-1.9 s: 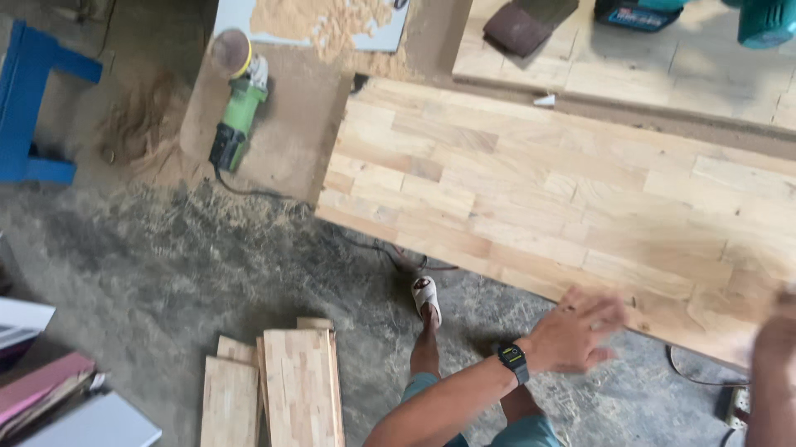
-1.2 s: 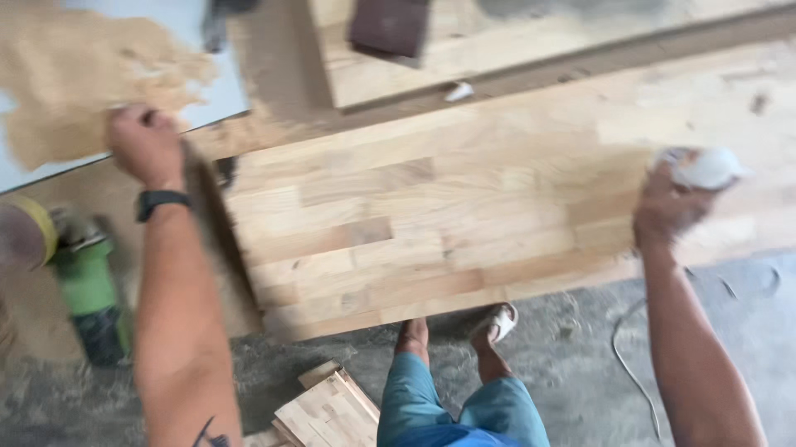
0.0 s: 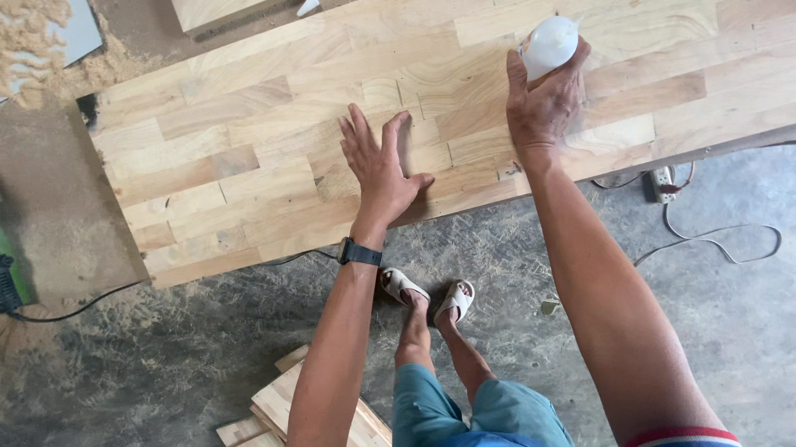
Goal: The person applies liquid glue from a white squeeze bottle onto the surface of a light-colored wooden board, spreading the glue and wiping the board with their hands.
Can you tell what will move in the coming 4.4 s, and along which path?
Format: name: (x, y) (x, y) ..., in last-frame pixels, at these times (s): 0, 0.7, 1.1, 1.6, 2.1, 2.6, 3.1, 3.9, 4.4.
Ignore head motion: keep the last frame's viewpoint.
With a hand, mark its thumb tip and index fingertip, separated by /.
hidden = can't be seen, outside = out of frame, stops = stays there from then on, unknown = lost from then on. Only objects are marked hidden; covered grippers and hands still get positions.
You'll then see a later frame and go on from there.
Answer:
left hand: (431, 178)/(406, 117) (430, 166)/(402, 110) (410, 144)/(386, 104) (441, 178)/(433, 129) (452, 183)/(447, 126) (445, 214)/(453, 165) (432, 180)/(434, 130) (431, 165)/(412, 110) (441, 160)/(410, 102)

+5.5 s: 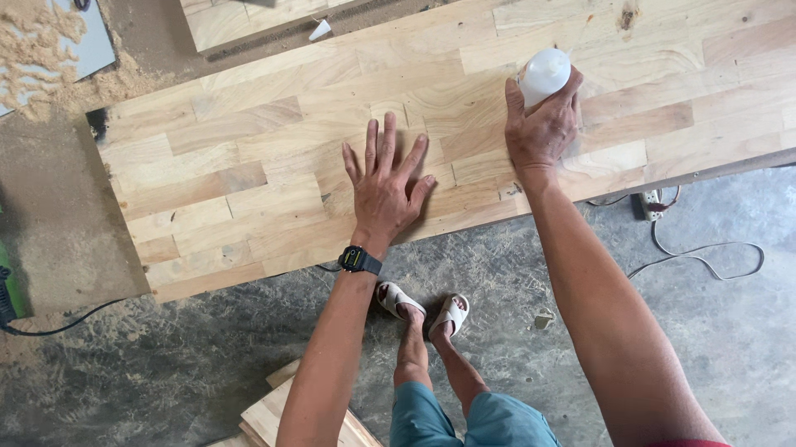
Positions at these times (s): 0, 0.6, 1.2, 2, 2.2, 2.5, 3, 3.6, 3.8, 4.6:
white squeeze glue bottle: (544, 77) (543, 77) (542, 77) (542, 77) (542, 77) (540, 76) (544, 73) (542, 78) (545, 77) (492, 217)
left hand: (436, 177)/(425, 135) (436, 176)/(420, 133) (429, 194)/(433, 163) (439, 229)/(439, 182) (443, 233)/(440, 181) (442, 237)/(436, 184) (424, 228)/(460, 216) (431, 241)/(441, 191) (433, 245)/(399, 174) (416, 250)/(390, 175)
right hand: (511, 80)/(561, 65) (511, 78)/(564, 65) (511, 80)/(561, 69) (509, 81)/(563, 67) (509, 81)/(561, 69) (508, 81)/(558, 67) (511, 75)/(572, 63) (510, 79)/(562, 67) (513, 79)/(566, 67) (481, 241)/(498, 210)

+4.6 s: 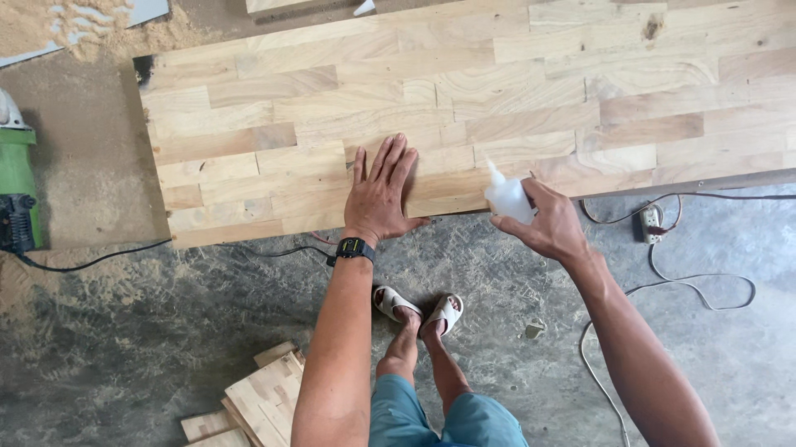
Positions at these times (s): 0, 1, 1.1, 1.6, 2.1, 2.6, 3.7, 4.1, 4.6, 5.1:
white squeeze glue bottle: (507, 200) (504, 200) (503, 200) (504, 199) (495, 179) (495, 177) (581, 137) (588, 159) (566, 122) (555, 106)
left hand: (430, 228)/(415, 151) (426, 226)/(415, 153) (427, 225)/(415, 154) (426, 224)/(416, 154) (428, 224)/(415, 153) (428, 224)/(415, 154) (209, 109)/(218, 117) (38, 16)/(48, 11) (214, 48)/(211, 48) (450, 129)/(442, 130)
right hand: (495, 221)/(513, 195) (494, 223)/(511, 204) (493, 223)/(509, 203) (492, 221)/(509, 203) (482, 200)/(504, 186) (482, 198)/(502, 183) (568, 150)/(571, 125) (590, 164)/(586, 156) (530, 112)/(581, 117) (526, 103)/(575, 101)

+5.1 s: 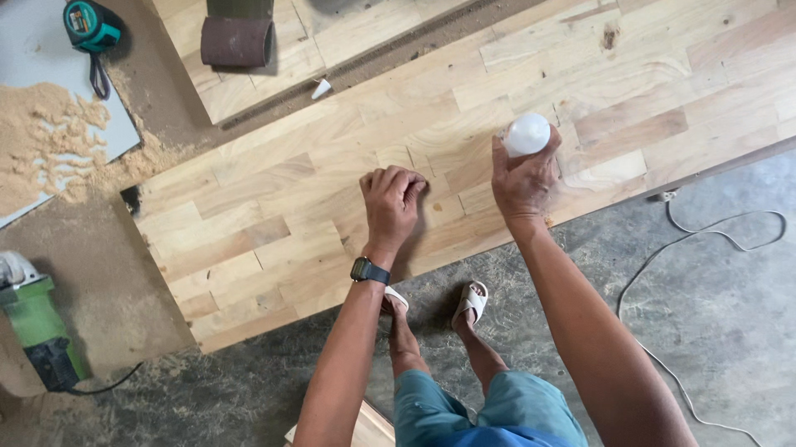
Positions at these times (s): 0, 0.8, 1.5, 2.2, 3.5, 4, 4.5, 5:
left hand: (427, 182)/(419, 185) (429, 185)/(423, 191) (464, 250)/(456, 252) (469, 255)/(382, 208) (473, 256)/(378, 210) (463, 251)/(382, 211) (467, 247)/(379, 210) (189, 268)/(199, 265)

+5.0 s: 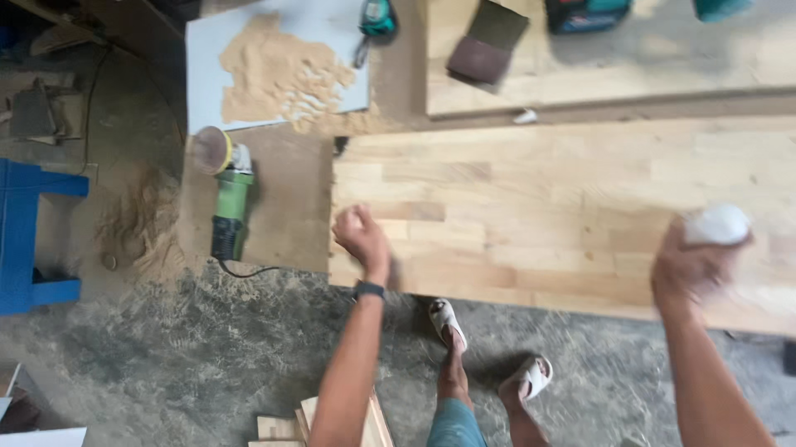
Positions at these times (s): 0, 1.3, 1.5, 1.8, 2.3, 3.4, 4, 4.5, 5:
white squeeze glue bottle: (715, 227) (717, 230) (712, 228) (706, 225) stops
left hand: (358, 208)/(362, 210) (430, 212)/(426, 211) (554, 285)/(548, 290) (593, 306)/(583, 310) (609, 306)/(564, 245) (595, 304)/(542, 227) (587, 299)/(545, 226) (590, 313)/(547, 226) (614, 296)/(552, 227)
right hand: (679, 219)/(751, 232) (674, 217)/(734, 228) (676, 218)/(734, 224) stops

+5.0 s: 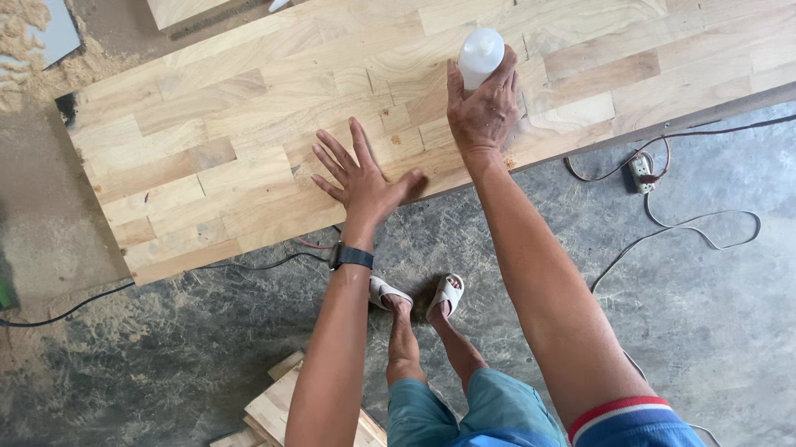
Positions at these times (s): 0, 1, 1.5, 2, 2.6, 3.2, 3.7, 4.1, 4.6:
white squeeze glue bottle: (480, 58) (479, 57) (500, 82) (457, 255) stops
left hand: (429, 168)/(348, 119) (426, 196)/(350, 119) (347, 232)/(289, 157) (345, 224)/(294, 158) stops
right hand: (451, 63)/(504, 46) (450, 63)/(502, 46) (464, 87)/(507, 65) (441, 277)/(462, 252) (445, 280)/(463, 259) (441, 275)/(461, 252) (442, 275)/(463, 258) stops

